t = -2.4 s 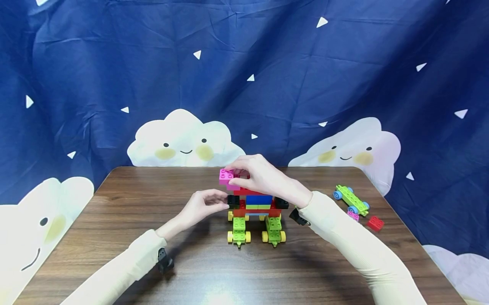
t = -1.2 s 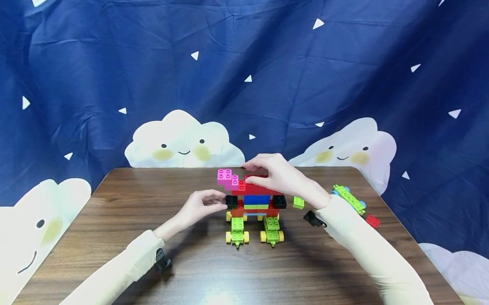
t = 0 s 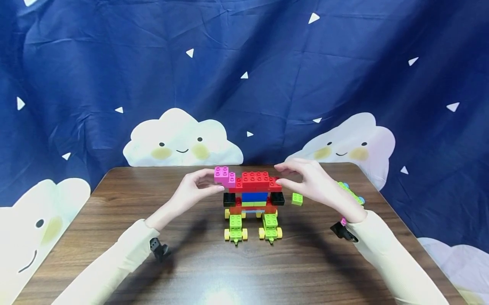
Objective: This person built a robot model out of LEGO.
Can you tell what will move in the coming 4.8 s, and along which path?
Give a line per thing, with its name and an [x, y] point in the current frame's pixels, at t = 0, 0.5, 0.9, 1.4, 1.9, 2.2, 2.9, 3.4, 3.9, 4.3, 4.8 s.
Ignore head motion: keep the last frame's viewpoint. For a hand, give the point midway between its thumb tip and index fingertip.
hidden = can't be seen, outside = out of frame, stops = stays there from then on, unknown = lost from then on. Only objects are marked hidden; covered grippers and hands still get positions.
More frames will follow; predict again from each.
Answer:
pink square LEGO brick: hidden [346, 226] [346, 226] [346, 226] [345, 226] [345, 224] [309, 183] [285, 173] [282, 177] stops
right hand: [282, 176] [305, 178] [328, 190] [347, 214] [349, 227] [349, 223] [314, 183] [293, 174] [286, 178] stops

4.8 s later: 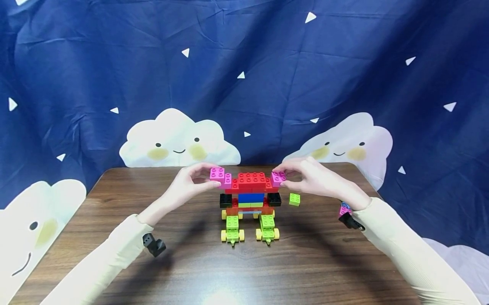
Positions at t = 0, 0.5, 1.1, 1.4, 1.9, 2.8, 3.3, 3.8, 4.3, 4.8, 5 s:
pink square LEGO brick: [345, 211] [345, 211] [345, 211] [345, 211] [345, 211] [345, 211] [344, 214] [332, 204] [307, 182] [292, 172] [287, 174]
right hand: [283, 179] [283, 179] [282, 179] [281, 180] [283, 180] [344, 202] [347, 217] [337, 205] [315, 183] [299, 171] [295, 173]

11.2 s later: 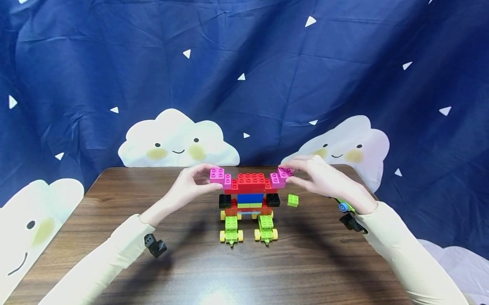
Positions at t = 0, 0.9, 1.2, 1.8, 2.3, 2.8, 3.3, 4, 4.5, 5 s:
red square LEGO brick: hidden hidden hidden hidden hidden [366, 219] [366, 219] [365, 220] [365, 219] [355, 195]
right hand: [289, 175] [287, 175] [287, 175] [288, 175] [291, 173] [305, 167] [342, 179] [371, 212] [371, 219] [360, 196]

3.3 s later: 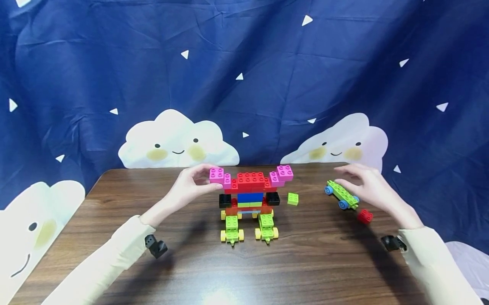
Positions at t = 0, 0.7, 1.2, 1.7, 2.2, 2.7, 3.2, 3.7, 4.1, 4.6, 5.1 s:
red square LEGO brick: [365, 217] [365, 217] [365, 216] [354, 192] [319, 168] [288, 156] [258, 167] [252, 170] stops
right hand: [341, 177] [371, 209] [370, 216] [359, 193] [324, 169] [295, 156] [263, 167] [256, 172] [256, 174] stops

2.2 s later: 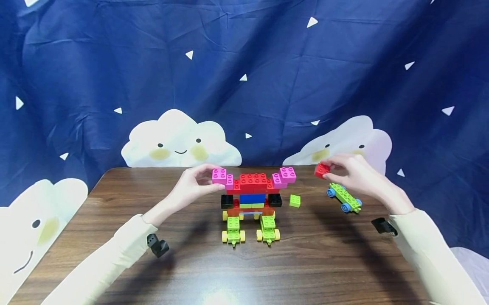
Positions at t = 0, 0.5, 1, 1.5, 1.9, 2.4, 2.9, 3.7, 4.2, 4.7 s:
red square LEGO brick: [322, 170] [292, 157] [261, 168] [255, 171] [254, 173] stops
right hand: [327, 171] [298, 157] [266, 168] [259, 173] [258, 175] [258, 177] [259, 178] [258, 177] [264, 168] [300, 160]

